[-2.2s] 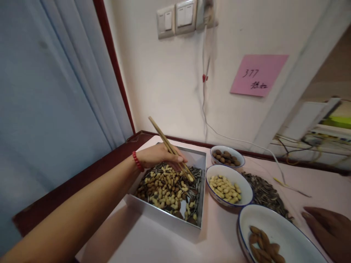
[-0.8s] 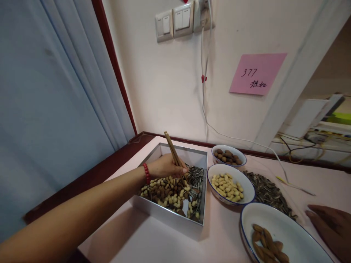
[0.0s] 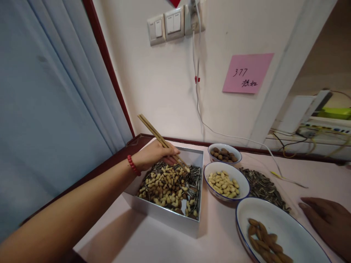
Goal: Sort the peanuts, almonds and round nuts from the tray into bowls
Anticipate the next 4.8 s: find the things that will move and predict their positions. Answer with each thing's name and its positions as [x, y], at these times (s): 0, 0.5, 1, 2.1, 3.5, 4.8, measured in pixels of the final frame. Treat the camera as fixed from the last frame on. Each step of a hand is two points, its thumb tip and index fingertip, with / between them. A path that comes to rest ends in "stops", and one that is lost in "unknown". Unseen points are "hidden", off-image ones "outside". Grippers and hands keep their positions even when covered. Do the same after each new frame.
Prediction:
pair of wooden chopsticks: [163, 142] [191, 135] [171, 161] [173, 164] [186, 136] [173, 166]
left hand: [183, 152]/[181, 154] [214, 147]/[212, 150] [186, 176]/[185, 176] [186, 175]/[184, 177] [210, 148]/[209, 151] [185, 183]/[183, 185]

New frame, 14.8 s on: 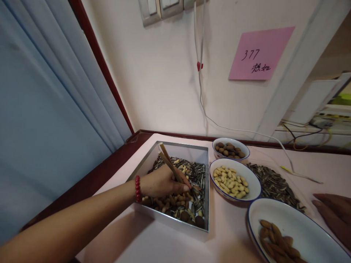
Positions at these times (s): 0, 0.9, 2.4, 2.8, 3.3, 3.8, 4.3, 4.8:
pair of wooden chopsticks: [176, 172] [178, 172] [169, 153] [175, 170] [175, 165] [164, 135] [172, 126] [166, 144]
left hand: [190, 190]/[193, 190] [192, 190]/[194, 190] [191, 172]/[191, 173] [188, 188]/[189, 188] [192, 182]/[188, 185] [191, 148]/[191, 151] [199, 136]/[198, 140] [181, 155]/[181, 158]

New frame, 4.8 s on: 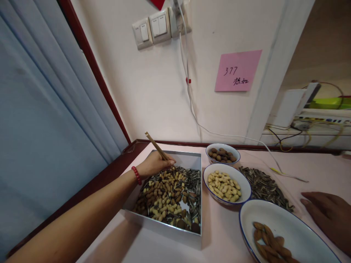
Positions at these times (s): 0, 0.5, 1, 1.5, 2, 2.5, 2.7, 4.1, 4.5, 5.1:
pair of wooden chopsticks: [161, 153] [167, 160] [168, 164] [158, 153] [188, 144] [162, 152] [167, 161] [169, 165] stops
left hand: [176, 163]/[176, 165] [181, 170]/[182, 172] [181, 173]/[183, 174] [175, 158]/[174, 160] [213, 154]/[212, 157] [181, 163]/[180, 163] [181, 173]/[182, 173] stops

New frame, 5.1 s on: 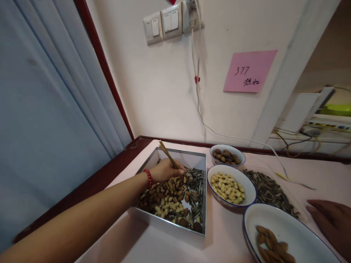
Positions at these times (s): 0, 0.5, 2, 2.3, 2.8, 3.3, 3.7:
pair of wooden chopsticks: [173, 161] [169, 157] [172, 161] [170, 159] [171, 161] [171, 159] [162, 146]
left hand: [184, 173]/[185, 173] [185, 167]/[183, 169] [186, 173]/[184, 175] [185, 171]/[185, 172] [184, 172]/[184, 173] [185, 171]/[184, 172] [183, 157]/[183, 157]

